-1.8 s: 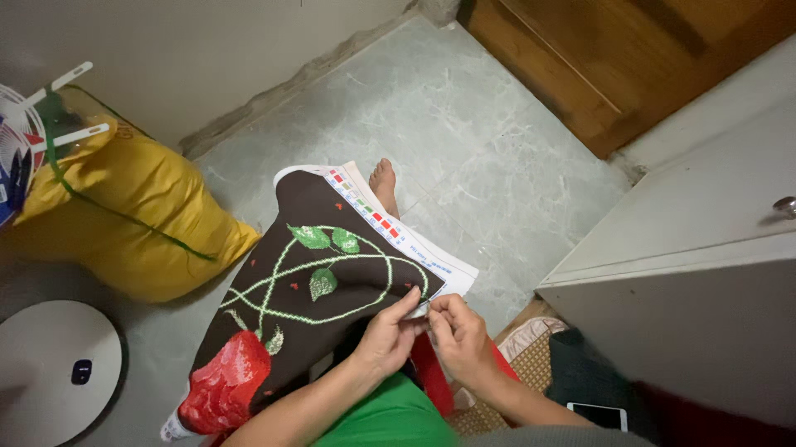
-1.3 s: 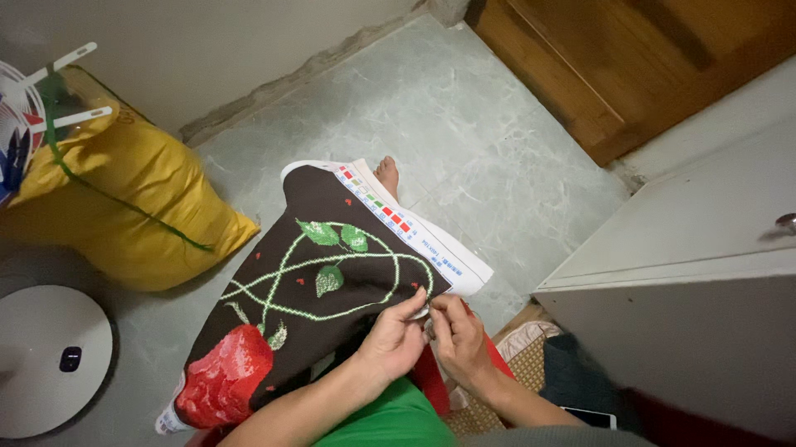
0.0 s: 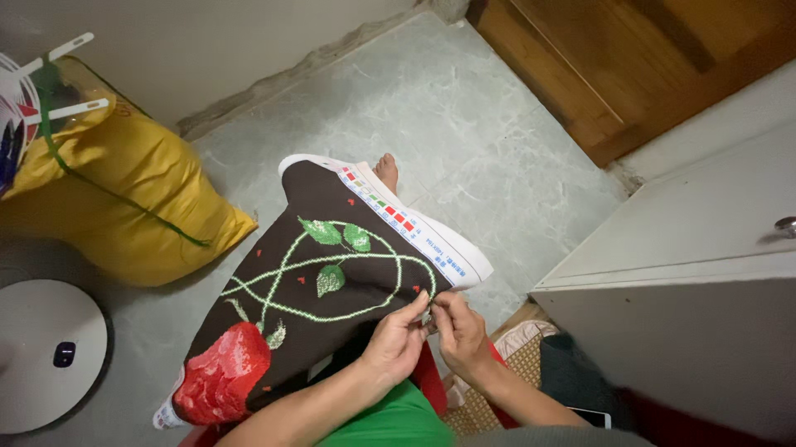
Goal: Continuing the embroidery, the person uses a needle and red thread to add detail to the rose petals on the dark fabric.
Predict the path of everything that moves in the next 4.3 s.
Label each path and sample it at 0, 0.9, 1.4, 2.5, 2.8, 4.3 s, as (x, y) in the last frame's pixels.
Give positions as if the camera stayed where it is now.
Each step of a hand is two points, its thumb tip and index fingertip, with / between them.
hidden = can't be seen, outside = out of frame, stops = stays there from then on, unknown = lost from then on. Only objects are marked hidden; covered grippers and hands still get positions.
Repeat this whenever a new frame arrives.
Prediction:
needle with green thread: (432, 304) (443, 292) (446, 283) (703, 238) (486, 283) (438, 314)
right hand: (437, 310)/(434, 308) (451, 294)/(448, 287) (452, 283)/(450, 291) (771, 251)/(792, 225) (499, 302)/(490, 295) (444, 320)/(439, 323)

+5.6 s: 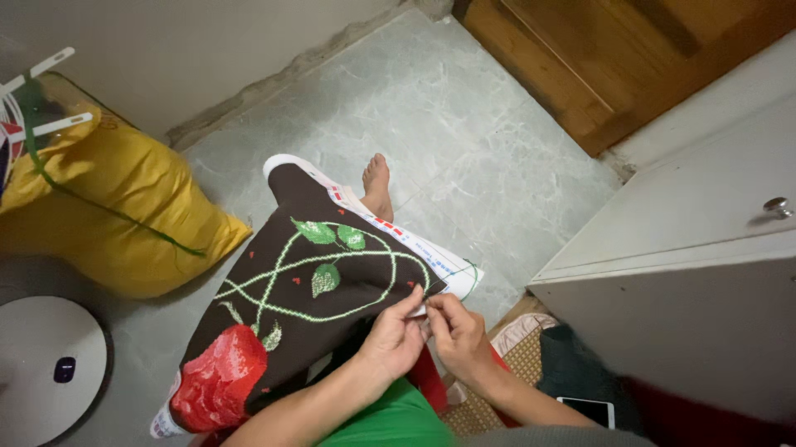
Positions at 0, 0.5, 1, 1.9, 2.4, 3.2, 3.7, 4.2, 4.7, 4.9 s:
dark rose embroidery fabric: (308, 288) (309, 287) (314, 287) (323, 307) stops
needle with green thread: (427, 302) (426, 301) (436, 293) (451, 279) (512, 257) (434, 284) (440, 298) (428, 293) (438, 293) (439, 291)
left hand: (421, 288)/(428, 294) (421, 288)/(431, 292) (420, 397)/(426, 399) (415, 260)/(428, 235) (423, 290)/(423, 272) (423, 283)/(423, 241) (421, 286)/(414, 256) (422, 291)/(418, 265) (424, 295)/(412, 274) (424, 295)/(414, 272)
right hand: (431, 312)/(428, 311) (433, 311)/(429, 313) (442, 302)/(437, 302) (451, 292)/(446, 287) (537, 276)/(527, 267) (438, 296)/(434, 297) (443, 312)/(442, 305) (442, 327)/(430, 313) (448, 302)/(439, 294) (449, 301)/(441, 294)

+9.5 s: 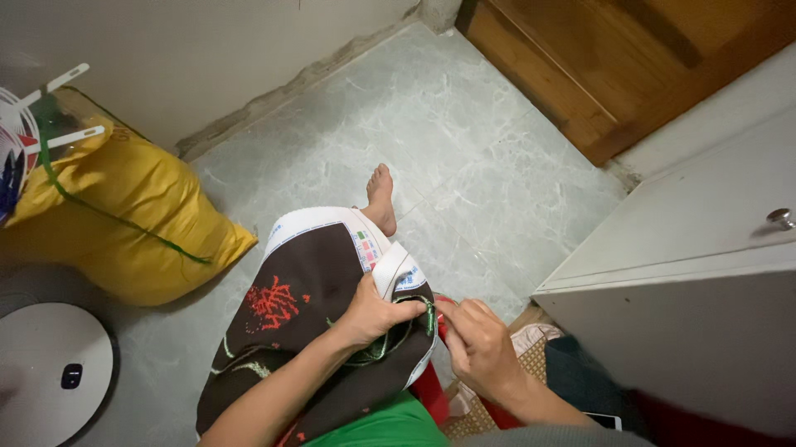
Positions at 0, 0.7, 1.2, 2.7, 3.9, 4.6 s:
left hand: (424, 304)/(410, 288) (424, 304)/(415, 280) (424, 306)/(416, 283) (419, 301)/(405, 288) (419, 294)/(397, 297) (416, 293)/(402, 283)

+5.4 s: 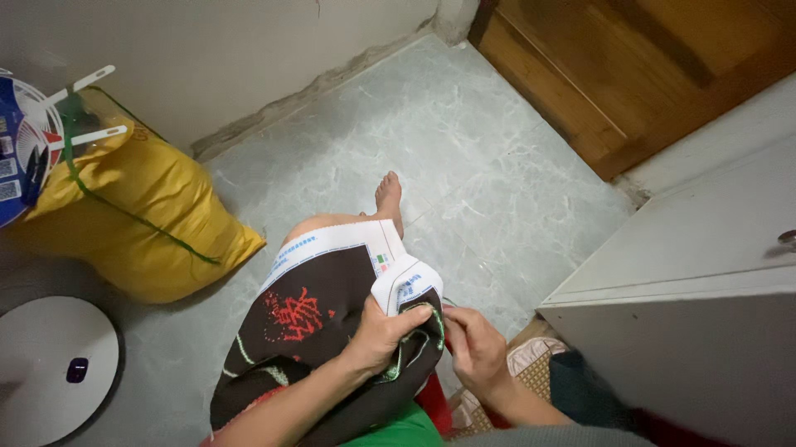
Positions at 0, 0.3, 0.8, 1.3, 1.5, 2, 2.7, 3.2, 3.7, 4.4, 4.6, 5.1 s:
needle with green thread: (444, 308) (447, 309) (446, 314) (449, 314) (449, 314) (468, 310) (455, 319) (642, 282) (688, 303) (447, 324) stops
left hand: (429, 306)/(423, 283) (436, 306)/(427, 288) (445, 318)/(428, 284) (450, 323)/(437, 299) (450, 324)/(437, 301) (453, 343)/(453, 314) (447, 350)/(450, 312) (450, 357)/(448, 338) (445, 341)/(448, 307) (435, 322)/(431, 294) (435, 321)/(430, 294) (436, 325)/(423, 310)
right hand: (451, 324)/(445, 312) (452, 317)/(448, 318) (454, 319)/(449, 317) (454, 319)/(453, 315) (454, 318)/(451, 317) (475, 297)/(470, 310) (455, 315)/(455, 320) (740, 291)/(769, 267) (732, 292)/(732, 304) (463, 345)/(450, 326) stops

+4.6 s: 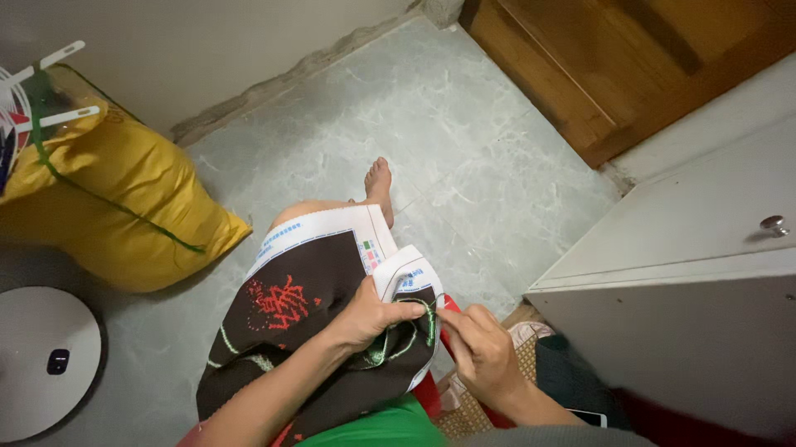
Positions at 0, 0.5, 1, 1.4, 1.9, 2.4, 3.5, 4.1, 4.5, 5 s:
needle with green thread: (437, 309) (436, 310) (436, 311) (435, 313) (436, 313) (438, 313) (440, 310) (444, 310) (440, 314) (529, 294)
left hand: (424, 307)/(419, 280) (426, 311)/(413, 296) (426, 308)/(420, 289) (428, 309)/(426, 284) (425, 310)/(424, 282) (429, 310)/(423, 288) (438, 314)/(426, 294) (442, 318)/(430, 301) (443, 320)/(438, 302) (435, 328)/(425, 313)
right hand: (454, 328)/(440, 311) (449, 329)/(439, 313) (456, 323)/(440, 310) (447, 320)/(436, 314) (447, 320)/(436, 314) (447, 318)/(438, 316) (441, 318)/(442, 309) (448, 315)/(445, 306) (445, 318)/(442, 319) (563, 284)/(569, 274)

